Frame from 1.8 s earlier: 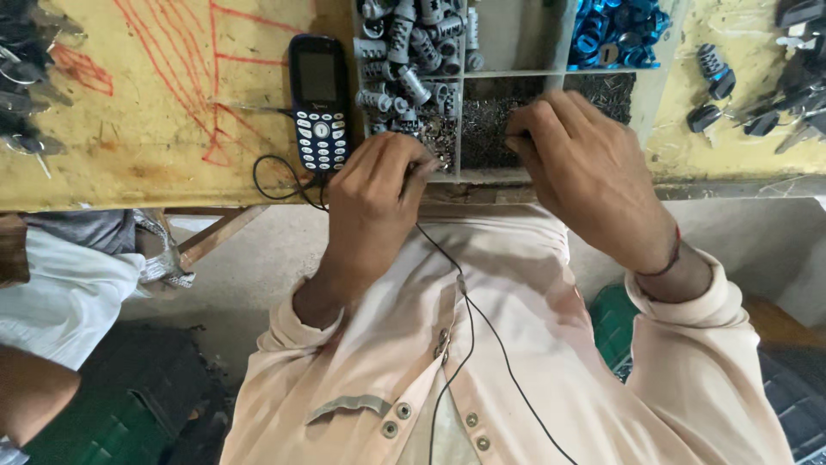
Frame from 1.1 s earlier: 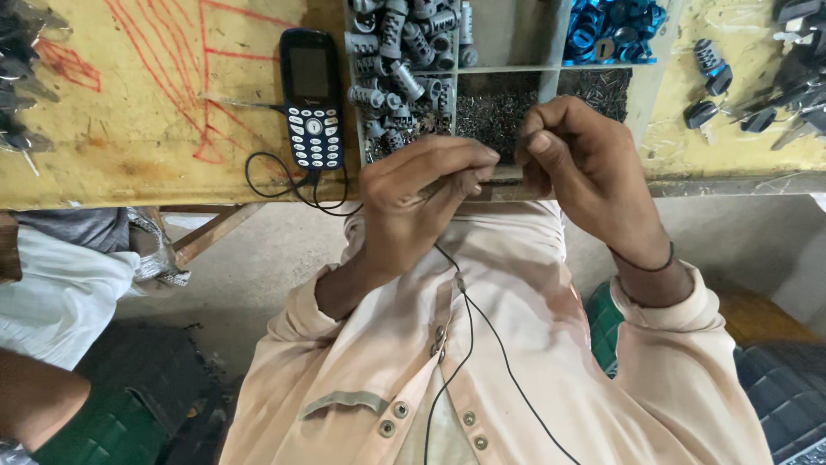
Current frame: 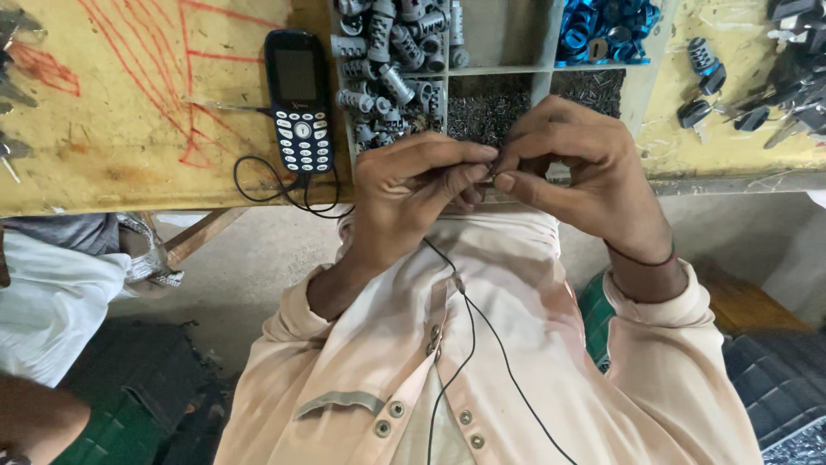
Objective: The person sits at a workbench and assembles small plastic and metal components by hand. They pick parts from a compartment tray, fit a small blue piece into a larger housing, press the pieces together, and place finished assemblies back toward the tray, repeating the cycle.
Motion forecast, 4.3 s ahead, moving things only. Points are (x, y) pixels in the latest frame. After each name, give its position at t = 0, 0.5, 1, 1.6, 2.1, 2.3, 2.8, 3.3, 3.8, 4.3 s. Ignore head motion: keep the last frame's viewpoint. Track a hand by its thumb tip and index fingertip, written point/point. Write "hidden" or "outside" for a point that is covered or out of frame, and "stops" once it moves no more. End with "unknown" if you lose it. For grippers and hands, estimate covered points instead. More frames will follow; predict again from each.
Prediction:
tiny metal lock shutter: (492, 169) (488, 177) (484, 172) (495, 177) (501, 187) (503, 189) (477, 205) (468, 192) (490, 193) hidden
left hand: (478, 170)/(486, 156) (473, 191)/(481, 163) (474, 182)/(478, 168) (488, 181)/(485, 171) (487, 191)/(494, 180) (490, 194)/(495, 181) (472, 209)/(481, 199) (459, 193)/(463, 190) (479, 197)/(480, 193) (487, 194)/(476, 188)
right hand: (502, 187)/(510, 167) (502, 194)/(504, 177) (563, 146)/(584, 133) (585, 138)/(595, 135) (510, 196)/(519, 190) (508, 193)/(516, 184) (490, 215)/(489, 195) (541, 22)/(543, 22) (513, 190)/(500, 163) (535, 193)/(495, 173)

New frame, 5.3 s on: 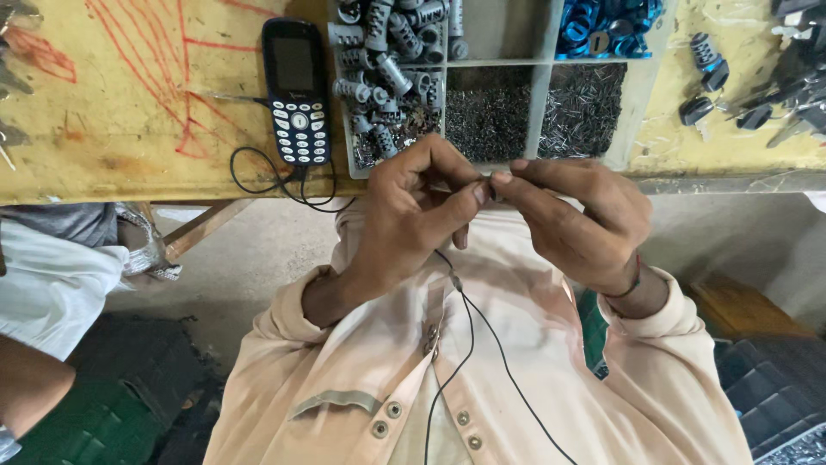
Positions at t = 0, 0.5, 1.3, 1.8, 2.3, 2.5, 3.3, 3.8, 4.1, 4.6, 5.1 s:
black keys on a ring with a lock cylinder: (709, 81) (709, 81) (709, 81) (709, 81) (709, 81) (711, 83) (562, 165) (521, 162) (630, 84) hidden hidden
grey lock cylinder: (492, 189) (496, 182) (505, 161) (510, 182) (501, 217) (503, 202) (500, 192) (505, 195) hidden hidden hidden
blue lock cap: hidden hidden (590, 117) (520, 179) (510, 218) (511, 204) (511, 193) (517, 198) (548, 91) hidden hidden
left hand: (479, 190)/(469, 187) (491, 189)/(494, 173) (495, 176)/(501, 169) (503, 203)/(498, 197) (505, 219)/(520, 199) (509, 208)/(515, 181) (499, 195)/(504, 167) (511, 208)/(508, 173) (464, 218)/(460, 212) (408, 161)/(407, 153) (417, 166)/(411, 160)
right hand: (515, 177)/(502, 178) (598, 59)/(602, 52) (582, 136)/(614, 92) (528, 190)/(533, 156) (592, 182)/(597, 139) (704, 109)/(741, 97) (570, 189)/(616, 172) (497, 219)/(545, 163) (561, 187)/(591, 64) (493, 152)/(500, 140) (483, 144)/(497, 131)

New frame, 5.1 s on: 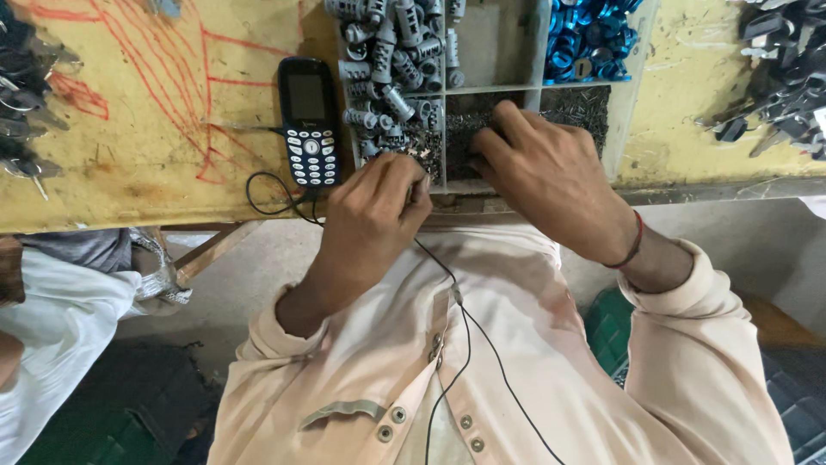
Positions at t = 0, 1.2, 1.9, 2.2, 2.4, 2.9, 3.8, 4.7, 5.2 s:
tiny metal lock shutter: hidden (493, 169) (495, 182) (490, 184) (484, 193) (476, 190) (499, 218) (480, 201) (486, 203)
left hand: (421, 186)/(414, 180) (479, 180)/(483, 160) (479, 189)/(489, 171) (483, 186)/(483, 164) (478, 197)/(476, 184) (468, 190)/(471, 180) (487, 218)/(495, 205) (471, 206)/(476, 202) (474, 207)/(477, 205)
right hand: (481, 164)/(494, 151) (508, 169)/(500, 171) (503, 180)/(494, 183) (501, 177)/(507, 169) (508, 177)/(515, 160) (580, 136)/(582, 128) (503, 232)/(515, 213) (513, 123)/(519, 104) (498, 56)/(512, 47)

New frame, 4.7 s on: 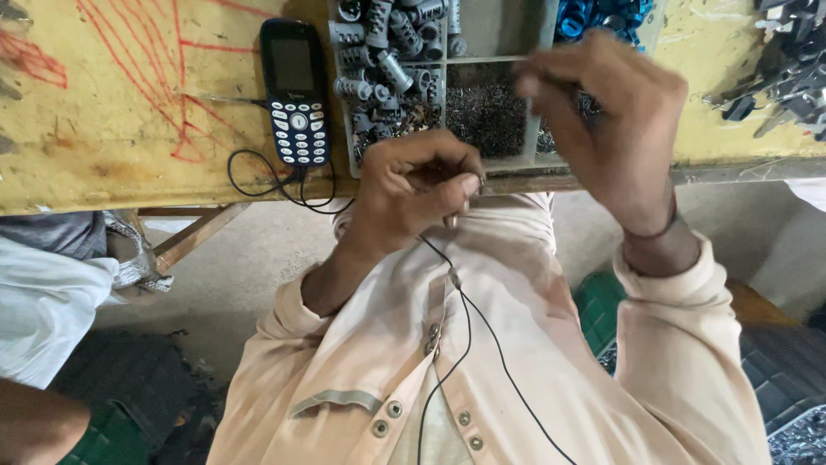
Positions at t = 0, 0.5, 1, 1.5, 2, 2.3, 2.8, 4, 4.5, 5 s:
grey lock cylinder: hidden hidden (520, 166) (514, 170) (505, 178) (523, 200) (499, 172) (491, 160) (505, 172) (500, 203)
blue lock cap: hidden hidden hidden hidden hidden hidden hidden (501, 158) (516, 172) (511, 203)
pair of black-headed keys: hidden hidden hidden hidden hidden hidden hidden hidden (652, 186) (547, 207)
tiny metal lock shutter: (480, 181) (487, 184) (506, 191) (500, 169) hidden hidden hidden hidden hidden hidden
left hand: (470, 187)/(476, 183) (473, 187)/(477, 186) (488, 192)/(492, 185) (495, 184)/(482, 182) (493, 199)/(480, 195) (514, 223)/(509, 194) (490, 190)/(493, 177) (505, 173)/(519, 145) (509, 175)/(530, 147) (509, 213)/(513, 190)
right hand: (517, 96)/(526, 74) (502, 22)/(519, 12) (521, 179)/(513, 132) (531, 168)/(515, 150) (530, 199)/(514, 185) (507, 206)/(514, 180) unknown

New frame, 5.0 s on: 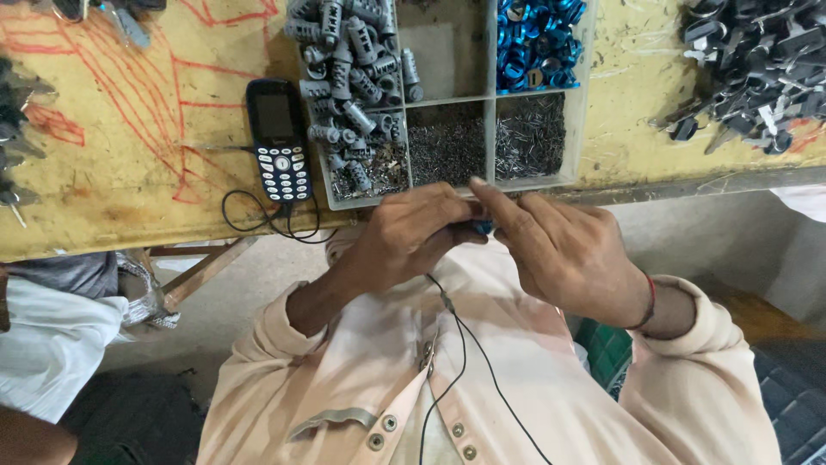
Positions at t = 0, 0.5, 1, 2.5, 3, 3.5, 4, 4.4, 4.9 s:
grey lock cylinder: (472, 226) (482, 228) (492, 231) (604, 54) stops
blue lock cap: (483, 226) (494, 249) (504, 231) (602, 71) stops
pair of black-headed keys: (501, 227) (505, 251) (524, 240) (598, 101) stops
left hand: (476, 235)/(475, 214) (485, 257)/(484, 244) (492, 245)/(488, 205) (412, 193)/(405, 167) (388, 179)/(387, 169) (406, 196)/(401, 186) (457, 207)/(461, 187) (452, 208)/(456, 197) (453, 206)/(455, 194)
right hand: (515, 226)/(486, 176) (510, 244)/(495, 198) (476, 283)/(518, 169) (624, 132)/(652, 73) (450, 152)/(451, 140) (477, 187)/(477, 178) (480, 197)/(471, 197) (471, 203)/(489, 166) (513, 176)/(519, 157)

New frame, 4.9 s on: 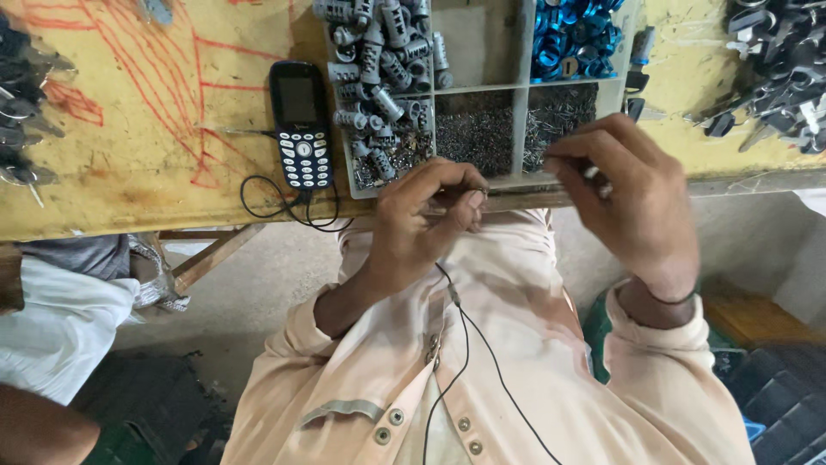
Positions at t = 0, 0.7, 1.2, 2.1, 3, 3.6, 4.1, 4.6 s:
grey lock cylinder: (440, 52) (440, 52) (440, 52) (440, 52) (440, 52) (440, 52) (480, 120) (513, 178)
tiny metal lock shutter: (485, 192) (496, 183) (457, 177) (509, 213) (581, 173) (550, 206) (500, 229) (500, 192)
left hand: (478, 199)/(479, 186) (489, 186)/(488, 174) (452, 183)/(454, 173) (494, 213)/(500, 208) (569, 175)/(580, 167) (534, 210)/(545, 203) (489, 231)/(493, 224) (483, 193)/(490, 189)
right hand: (541, 169)/(548, 149) (555, 165)/(556, 167) (592, 137)/(597, 136) (508, 210)/(528, 205) (577, 187)/(601, 158) (573, 167)/(578, 141) (469, 53)/(466, 27) (519, 180)/(513, 158)

